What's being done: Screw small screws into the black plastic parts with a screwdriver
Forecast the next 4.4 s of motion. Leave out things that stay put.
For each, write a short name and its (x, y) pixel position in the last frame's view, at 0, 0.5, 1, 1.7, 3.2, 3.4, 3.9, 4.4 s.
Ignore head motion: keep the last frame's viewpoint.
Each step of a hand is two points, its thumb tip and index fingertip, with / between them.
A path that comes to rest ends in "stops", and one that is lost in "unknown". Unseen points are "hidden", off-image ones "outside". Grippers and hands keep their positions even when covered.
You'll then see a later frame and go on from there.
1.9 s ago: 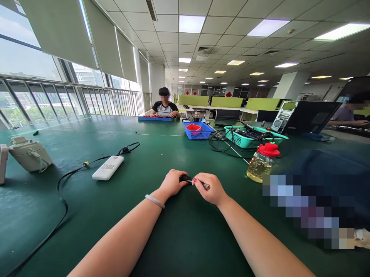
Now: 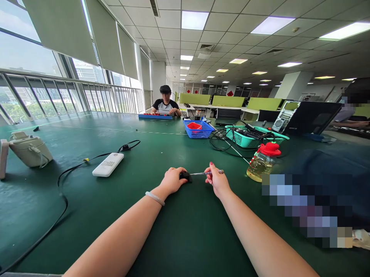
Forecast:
right hand: (209, 161)/(205, 172) (208, 162)/(204, 170) (208, 165)/(205, 170) (205, 166)/(205, 166) (208, 166)/(212, 163) (209, 164)/(212, 160) (208, 163)/(211, 160) (208, 167)/(212, 163)

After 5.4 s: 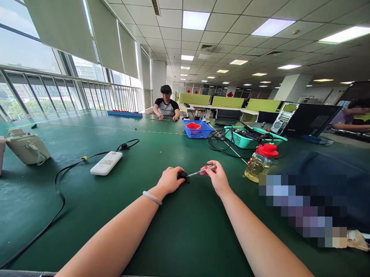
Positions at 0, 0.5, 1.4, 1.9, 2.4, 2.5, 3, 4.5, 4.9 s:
small screwdriver: (202, 171) (201, 170) (202, 169) (198, 171) (197, 172) (196, 172) (190, 175) (200, 169) (196, 171)
right hand: (204, 165)/(207, 164) (205, 165)/(205, 166) (204, 166)/(204, 161) (199, 169)/(198, 163) (198, 171)/(196, 165) (198, 172)/(194, 168) (192, 175)/(188, 174) (200, 170)/(198, 170) (199, 172)/(195, 170)

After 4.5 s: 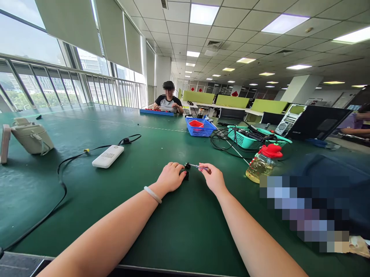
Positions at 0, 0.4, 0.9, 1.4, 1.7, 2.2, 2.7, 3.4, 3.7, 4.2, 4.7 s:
black plastic housing: (184, 174) (180, 173) (180, 172) (180, 174) (180, 175) (153, 187) (89, 163) (92, 172) (97, 173) stops
small black plastic insert: (187, 166) (187, 166) hidden hidden hidden hidden hidden hidden hidden (79, 170) hidden
left hand: (185, 172)/(184, 170) (181, 177)/(182, 173) (183, 177)/(182, 165) (183, 177)/(185, 172) (183, 176)/(185, 174) (157, 188)/(160, 186) (89, 161)/(91, 158) (92, 166)/(93, 164) (90, 167)/(90, 163) (80, 172)/(80, 161) (91, 172)/(99, 157)
right hand: (201, 168)/(198, 168) (199, 169)/(196, 167) (202, 165)/(200, 162) (204, 165)/(203, 162) stops

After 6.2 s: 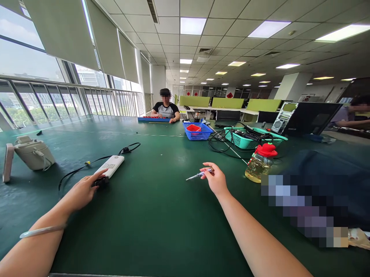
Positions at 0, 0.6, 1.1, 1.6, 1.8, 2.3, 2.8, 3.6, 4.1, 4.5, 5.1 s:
small screwdriver: (199, 174) (199, 174) (203, 173) (206, 177) (203, 177) (191, 192) (192, 191) (185, 199) (184, 200) (192, 189) (197, 183)
black plastic housing: (102, 182) (101, 184) (155, 185) (186, 181) (183, 182) stops
left hand: (98, 185)/(106, 170) (101, 186)/(104, 173) (155, 186)/(159, 177) (185, 184)/(189, 173) (183, 185)/(185, 177) stops
right hand: (204, 169)/(203, 165) (204, 168)/(204, 164) (202, 170)/(200, 160) (198, 169)/(206, 180) (199, 167)/(202, 180) (182, 187)/(185, 193) (185, 185)/(188, 191) (177, 194)/(182, 197) (176, 195)/(182, 197) (184, 184)/(188, 191) (189, 179)/(193, 189)

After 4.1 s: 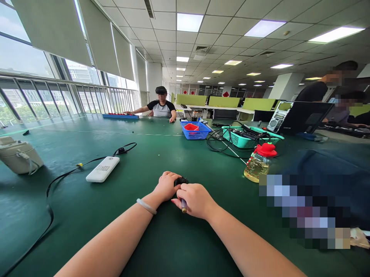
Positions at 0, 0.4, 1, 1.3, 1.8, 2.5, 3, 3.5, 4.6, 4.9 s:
small screwdriver: (183, 203) (191, 192) (196, 186) (197, 184) (197, 181) (204, 173) (198, 181) (198, 183) (204, 174) (213, 171)
left hand: (179, 185)/(181, 178) (180, 185)/(181, 178) (182, 185)/(181, 178) (181, 186)/(181, 178) (181, 186)/(181, 179) (181, 187)/(182, 178) (181, 187)/(183, 178) (182, 189)/(183, 178) (181, 179)/(184, 172) (171, 178)/(176, 175)
right hand: (174, 198)/(181, 200) (183, 187)/(187, 194) (188, 181)/(193, 191) (189, 179)/(193, 189) (189, 178)/(192, 186) (202, 165)/(200, 174) (193, 177)/(192, 185) (191, 178)/(194, 190) (203, 167)/(200, 176) (212, 165)/(209, 172)

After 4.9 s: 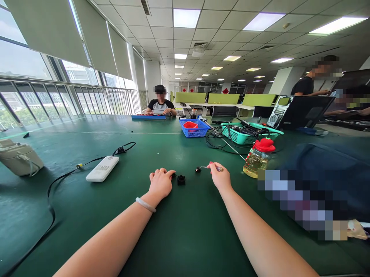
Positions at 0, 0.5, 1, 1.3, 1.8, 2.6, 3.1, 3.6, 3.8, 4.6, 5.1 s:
small screwdriver: (212, 168) (205, 173) (207, 172) (216, 172) (216, 171) (214, 170) stops
black plastic housing: (182, 181) (185, 181) (189, 183) (193, 188) (161, 209) (86, 190) stops
small black plastic insert: (198, 170) hidden hidden hidden hidden (69, 183) hidden hidden hidden hidden hidden
left hand: (171, 176)/(175, 173) (186, 185)/(188, 177) (193, 189)/(194, 178) (195, 194)/(195, 187) (160, 215)/(164, 207) (78, 180)/(76, 178) (84, 182)/(82, 179) (90, 182)/(87, 180) (87, 182)/(87, 179) (80, 188)/(89, 182) (80, 185)/(89, 180)
right hand: (210, 162)/(208, 169) (201, 165)/(201, 174) (204, 164)/(205, 173) (215, 161)/(217, 171) (217, 162)/(217, 170) (214, 161)/(214, 169) (213, 162)/(213, 170) stops

